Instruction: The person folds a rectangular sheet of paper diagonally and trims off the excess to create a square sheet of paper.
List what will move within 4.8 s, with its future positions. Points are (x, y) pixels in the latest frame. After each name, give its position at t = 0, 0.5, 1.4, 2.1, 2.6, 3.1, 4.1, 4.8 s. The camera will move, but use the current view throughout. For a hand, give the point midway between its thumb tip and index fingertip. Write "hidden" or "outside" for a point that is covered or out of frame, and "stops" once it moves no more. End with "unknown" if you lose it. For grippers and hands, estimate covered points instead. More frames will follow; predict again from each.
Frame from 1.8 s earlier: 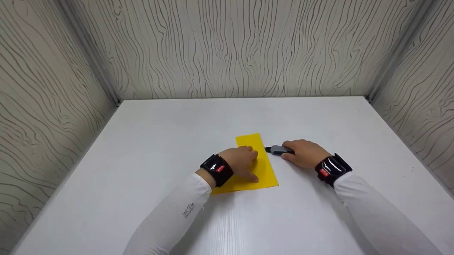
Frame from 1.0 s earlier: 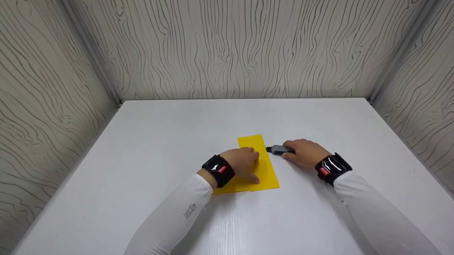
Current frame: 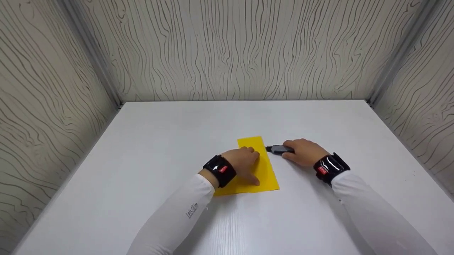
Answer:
gray and black utility knife: (289, 151) (289, 150) (288, 149) (287, 148) (287, 146) (286, 145) (284, 143) (283, 142)
right hand: (287, 158) (287, 157) (286, 156) (285, 155) (285, 153) (284, 152) (282, 150) (283, 148)

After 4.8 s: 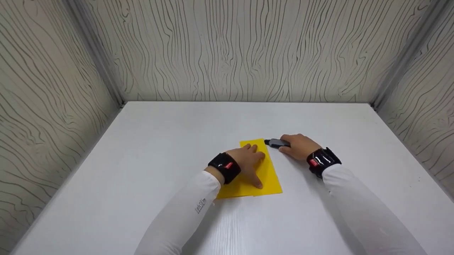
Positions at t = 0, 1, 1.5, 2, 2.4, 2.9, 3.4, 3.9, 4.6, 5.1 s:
gray and black utility knife: (287, 145) (333, 146) (357, 155) (362, 159) (361, 159) (362, 161) stops
square yellow paper sheet: (241, 184) (241, 184) (241, 184) (241, 184) (241, 184) (241, 184) (241, 184) (239, 183) (241, 183) (253, 184)
right hand: (285, 151) (335, 154) (360, 160) (364, 163) (363, 161) (339, 152) (282, 165) (258, 179) (261, 181) (262, 178)

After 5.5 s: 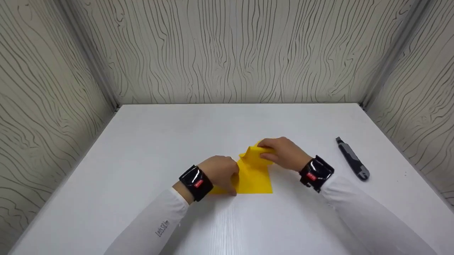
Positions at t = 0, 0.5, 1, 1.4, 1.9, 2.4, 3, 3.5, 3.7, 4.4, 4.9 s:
square yellow paper sheet: (250, 177) (250, 174) (251, 173) (253, 173) (255, 163) (259, 157) (263, 149) (257, 150) (264, 139) (258, 157) (251, 163)
narrow yellow paper strip: (255, 155) (300, 143) (307, 167) (311, 164) (315, 171) stops
left hand: (240, 193) (240, 193) (242, 192) (244, 187) (242, 179) (250, 171) (250, 160) (241, 148) (241, 141) (239, 175) (249, 181)
right hand: (264, 159) (306, 147) (308, 176) (310, 176) (296, 167) (268, 167) (276, 148) (278, 153) (279, 151) (274, 181) (269, 189)

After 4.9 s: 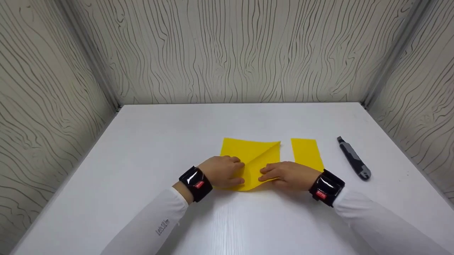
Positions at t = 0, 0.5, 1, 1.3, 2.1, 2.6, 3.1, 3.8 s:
left hand: (249, 181) (256, 177) (258, 176) (256, 179) (227, 205) (225, 205) (242, 176) unknown
right hand: (269, 189) (260, 177) (257, 173) (258, 171) (272, 153) (273, 153) (304, 160) (298, 165)

